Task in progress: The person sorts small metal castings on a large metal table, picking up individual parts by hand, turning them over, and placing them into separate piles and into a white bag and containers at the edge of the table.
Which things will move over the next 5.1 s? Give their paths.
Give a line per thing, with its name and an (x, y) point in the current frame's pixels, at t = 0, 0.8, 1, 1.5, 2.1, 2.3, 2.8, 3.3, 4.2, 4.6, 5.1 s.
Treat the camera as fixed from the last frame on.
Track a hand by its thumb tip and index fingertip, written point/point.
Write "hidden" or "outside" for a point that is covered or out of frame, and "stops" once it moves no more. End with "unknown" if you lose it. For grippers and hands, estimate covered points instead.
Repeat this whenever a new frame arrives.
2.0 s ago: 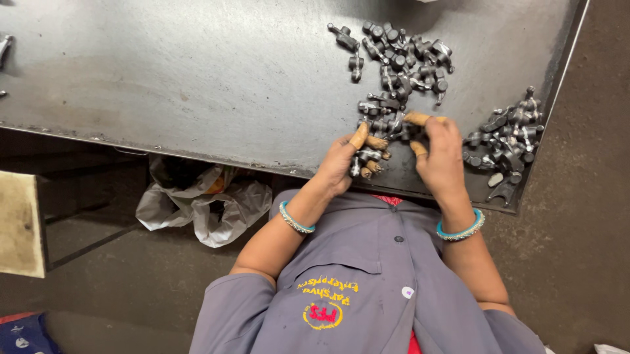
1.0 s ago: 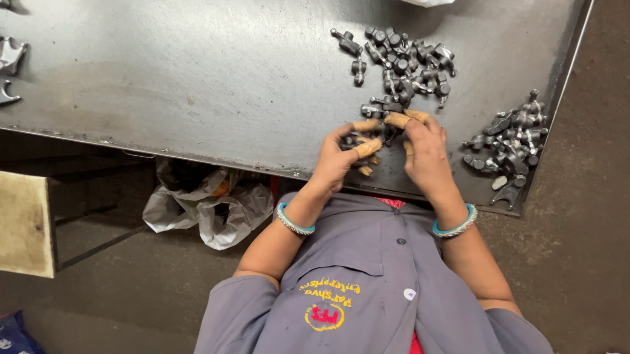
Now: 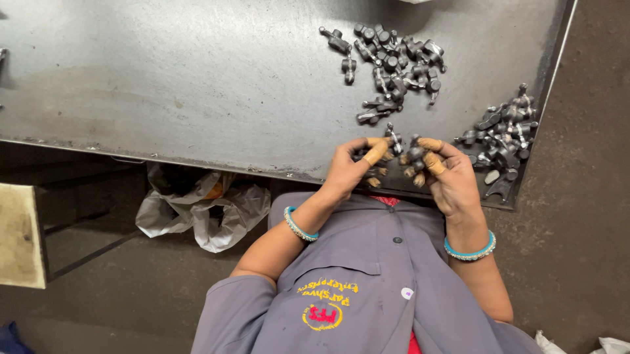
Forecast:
handful of metal castings: (366, 162) (353, 158) (365, 164) (373, 167) outside hidden hidden hidden hidden hidden hidden
metal rocker arm casting: (415, 154) (404, 141) (394, 147) (383, 151) hidden hidden hidden hidden hidden hidden hidden
metal rocker arm casting: (393, 139) (393, 139) (393, 139) (393, 139) (393, 139) (386, 142) (396, 146) (425, 154) (413, 155) (430, 159) (394, 160)
metal rocker arm casting: hidden hidden hidden hidden hidden hidden hidden (381, 150) (379, 149) (388, 142) (394, 136)
left hand: (380, 149)/(388, 141) (350, 133)/(364, 135) (370, 144)/(381, 137) (376, 145)/(385, 147) outside (372, 61)/outside (353, 106)/(372, 38) (376, 141)/(371, 87) (373, 162)/(362, 140) (388, 161)/(376, 146) (372, 134)/(388, 142)
right hand: (425, 154)/(418, 143) (414, 148)/(418, 131) (411, 154)/(409, 137) (403, 155)/(403, 144) (382, 155)/(397, 139) (363, 158)/(385, 129) (391, 159)/(407, 136) (430, 159)/(425, 147) (402, 166)/(409, 150) (437, 167)/(431, 149) (407, 166)/(408, 150)

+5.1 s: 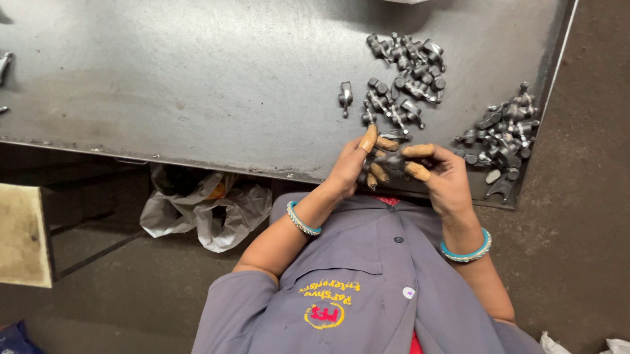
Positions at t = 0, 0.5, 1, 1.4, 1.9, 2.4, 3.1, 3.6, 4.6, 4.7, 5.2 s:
metal rocker arm casting: (396, 136) (394, 140) (418, 157) (412, 159) (412, 155) hidden hidden hidden hidden hidden hidden
metal rocker arm casting: (345, 97) (345, 97) (345, 97) (345, 97) (345, 97) (347, 95) (360, 144) hidden hidden hidden hidden
metal rocker arm casting: hidden hidden (400, 141) (400, 141) (400, 141) (400, 153) (427, 154) (404, 153) hidden hidden hidden
handful of metal castings: hidden (343, 135) (373, 161) (383, 174) (380, 176) (328, 115) (359, 157) (367, 164) (361, 169) (362, 172) (369, 174)
metal rocker arm casting: hidden hidden hidden hidden hidden hidden (384, 121) (403, 158) stops
metal rocker arm casting: hidden hidden hidden hidden hidden hidden hidden hidden (413, 147) (415, 149) (422, 136)
left hand: (374, 134)/(389, 142) (371, 136)/(360, 105) (400, 175)/(390, 158) (396, 157)/(396, 166) (387, 142)/(402, 161) (342, 107)/(347, 102) (377, 145)/(376, 146) (369, 143)/(383, 140) (359, 135)/(374, 158) (361, 139)/(375, 161) (371, 146)/(385, 159)
right hand: (409, 165)/(409, 150) (394, 151)/(385, 132) (434, 162)/(432, 142) (426, 156)/(421, 140) (426, 152)/(425, 147) (387, 167)/(406, 144) (437, 156)/(426, 144) (418, 152)/(407, 141) (419, 163)/(424, 142) (433, 165)/(435, 146) (423, 135)/(422, 124)

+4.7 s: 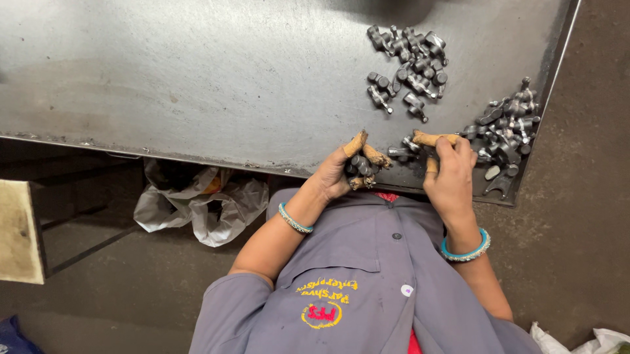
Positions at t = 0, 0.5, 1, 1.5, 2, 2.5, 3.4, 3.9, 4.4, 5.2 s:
handful of metal castings: (359, 167) (366, 169) (368, 171) (369, 171) (368, 172) (364, 168) (367, 170) (370, 152) hidden hidden
metal rocker arm casting: (399, 153) (399, 153) (399, 153) (399, 153) (405, 153) (411, 153) (407, 162) (386, 143) hidden hidden
metal rocker arm casting: (413, 145) (421, 131) (428, 137) (430, 145) (402, 157) hidden hidden hidden hidden hidden
metal rocker arm casting: (415, 106) (415, 106) (415, 106) (415, 106) (415, 106) (415, 106) (415, 106) (415, 106) (423, 123) (433, 149)
left hand: (359, 134)/(372, 156) (369, 141)/(383, 154) (375, 142)/(397, 151) (376, 144)/(396, 148) (371, 140)/(397, 142) (366, 141)/(380, 149) (370, 145)/(386, 146) (363, 129)/(389, 130) outside (393, 130)/(397, 82)
right hand: (431, 160)/(433, 141) (421, 130)/(421, 119) (433, 142)/(448, 123) (445, 140)/(442, 126) (416, 146)/(408, 145) (403, 161)/(409, 144) (420, 153)/(415, 148) (412, 135)/(417, 115) (399, 124)/(394, 111) (449, 150)/(460, 137)

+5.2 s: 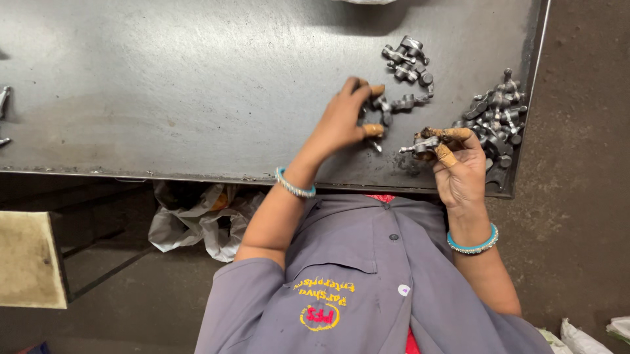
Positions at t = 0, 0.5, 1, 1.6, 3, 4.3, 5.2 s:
metal rocker arm casting: (422, 148) (410, 146) (385, 162) hidden hidden hidden hidden
metal rocker arm casting: (406, 102) (406, 102) (406, 102) (422, 121) hidden hidden hidden
metal rocker arm casting: hidden hidden hidden hidden (385, 111) (383, 111) (412, 136)
left hand: (384, 133)/(382, 86) (397, 154)/(396, 141) (376, 137)/(388, 145) (387, 156)/(370, 132) (367, 140)/(383, 155) (369, 147)/(385, 138) (366, 150)/(382, 139)
right hand: (441, 147)/(450, 133) (428, 143)/(427, 131) (404, 154)/(406, 142) (426, 130)/(438, 109) (408, 137)/(421, 116) (392, 127)/(380, 106) (419, 146)/(428, 126)

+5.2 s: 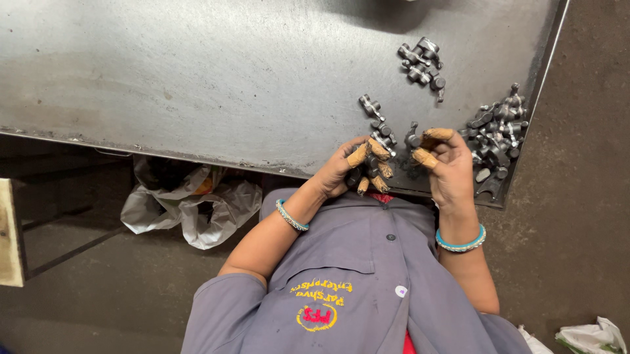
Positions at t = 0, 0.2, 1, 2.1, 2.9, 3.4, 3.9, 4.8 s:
metal rocker arm casting: (383, 130) (383, 130) (386, 126) (419, 144) (383, 157) hidden hidden hidden
metal rocker arm casting: (371, 106) (371, 106) (371, 106) (371, 106) (371, 106) (376, 109) (430, 135) (398, 150)
left hand: (368, 148)/(384, 139) (370, 150)/(385, 140) (369, 161)/(380, 143) (367, 157)/(378, 141) (367, 151)/(383, 135) (357, 155)/(372, 146) (360, 158)/(374, 141) (356, 160)/(371, 151)
right hand: (420, 150)/(431, 131) (426, 149)/(423, 133) (387, 133)/(391, 120) (420, 155)/(435, 129) (399, 149)/(399, 144) (372, 116)/(382, 99) (444, 133)/(432, 122) (432, 154)/(431, 145)

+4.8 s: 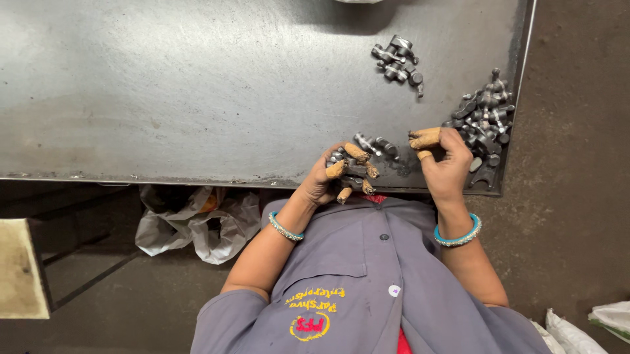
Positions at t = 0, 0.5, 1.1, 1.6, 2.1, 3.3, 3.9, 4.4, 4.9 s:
handful of metal castings: (348, 169) (344, 172) (346, 169) (350, 129) hidden hidden hidden hidden hidden
metal rocker arm casting: (387, 148) (408, 138) (498, 71) stops
metal rocker arm casting: (416, 82) (416, 82) (416, 82) (409, 84) (403, 87) (386, 155) (341, 148) hidden hidden
metal rocker arm casting: hidden hidden hidden hidden hidden (368, 128) (365, 127) (378, 149) (391, 151)
left hand: (344, 163)/(360, 152) (337, 164)/(354, 155) (337, 163)/(354, 152) (335, 98)/(362, 95) outside (370, 162)/(371, 151) (353, 135)/(355, 137) (365, 161)/(346, 130) (367, 144)/(359, 137)
right hand: (421, 148)/(417, 139) (401, 142)/(407, 131) (518, 82)/(509, 68) (400, 94)/(414, 57) (398, 94)/(401, 84) (401, 153)/(397, 139) (384, 150)/(372, 125) (379, 158)/(388, 145) (404, 151)/(395, 136)

